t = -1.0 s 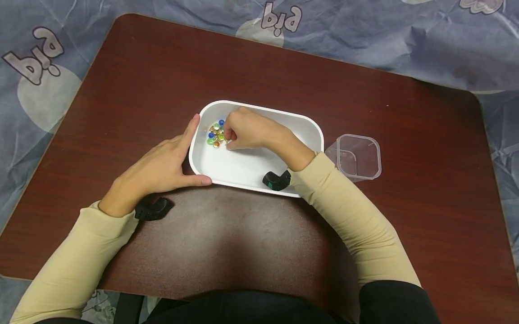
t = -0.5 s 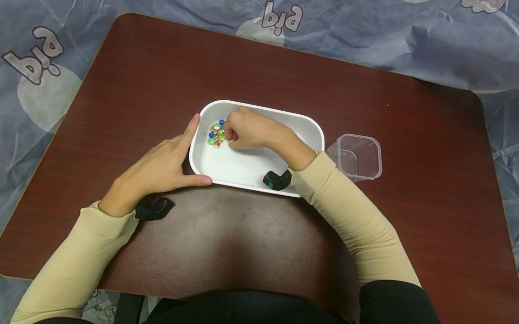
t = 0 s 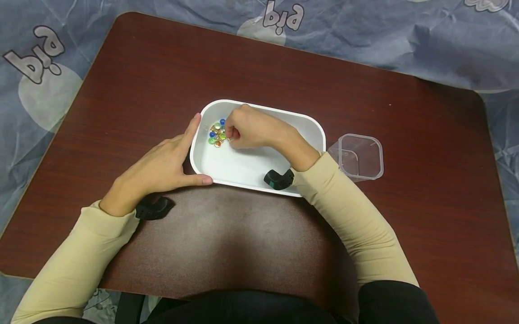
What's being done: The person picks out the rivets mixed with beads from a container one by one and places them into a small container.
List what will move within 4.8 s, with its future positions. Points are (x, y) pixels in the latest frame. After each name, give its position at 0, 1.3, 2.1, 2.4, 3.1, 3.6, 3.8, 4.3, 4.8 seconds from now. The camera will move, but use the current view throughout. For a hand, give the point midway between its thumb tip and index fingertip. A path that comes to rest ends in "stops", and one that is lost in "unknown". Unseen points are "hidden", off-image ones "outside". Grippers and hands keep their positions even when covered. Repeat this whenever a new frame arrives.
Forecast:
small gold rivet: (228, 140) (233, 132) (254, 133) (261, 135) (285, 128) (302, 123) (308, 122) (334, 116) (373, 115)
right hand: (240, 139) (245, 133) (266, 134) (273, 136) (296, 129) (312, 126) (317, 126) (343, 120) (382, 119)

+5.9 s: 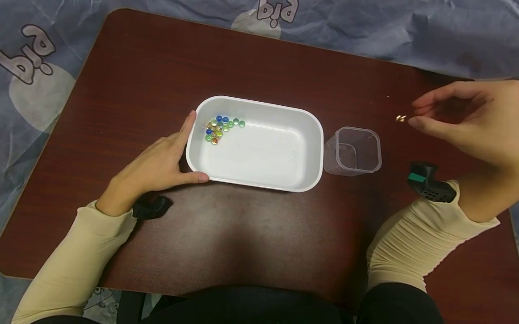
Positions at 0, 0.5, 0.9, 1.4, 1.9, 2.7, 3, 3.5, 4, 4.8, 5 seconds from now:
right hand: (421, 112) (419, 112) (406, 113) (384, 110) (362, 109) (322, 111) (303, 104) (280, 106) (264, 110) (242, 103) (236, 101)

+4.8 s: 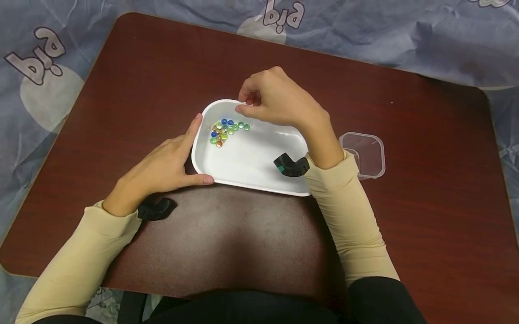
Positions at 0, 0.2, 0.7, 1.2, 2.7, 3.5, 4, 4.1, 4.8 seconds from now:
small gold rivet: hidden hidden hidden hidden (228, 140) (229, 141) (232, 136) (233, 135) (237, 128)
right hand: (248, 107) (243, 104) (230, 122) (230, 135) (235, 143) (238, 139) (240, 134) (241, 133) (245, 128)

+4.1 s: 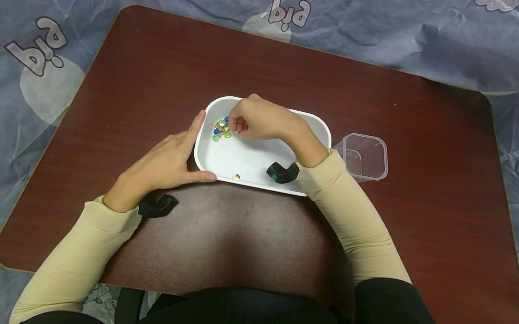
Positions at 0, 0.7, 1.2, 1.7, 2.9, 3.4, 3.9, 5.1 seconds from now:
small gold rivet: (237, 133) (242, 126) (247, 123) (261, 118) (292, 119) (311, 117) (332, 114) (399, 111)
right hand: (245, 131) (250, 126) (256, 122) (271, 119) (302, 121) (320, 121) (340, 119) (406, 118)

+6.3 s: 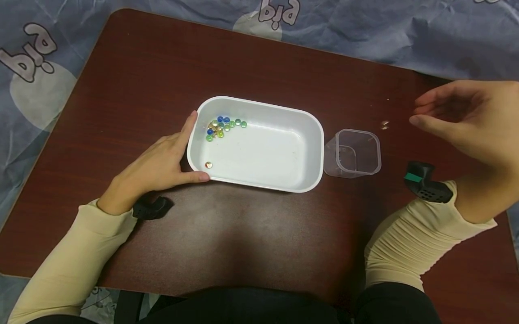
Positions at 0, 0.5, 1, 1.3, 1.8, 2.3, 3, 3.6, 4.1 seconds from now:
right hand: (423, 111) (420, 112) (404, 113) (395, 112) (379, 108) (358, 106) (330, 104) (307, 105) (293, 104)

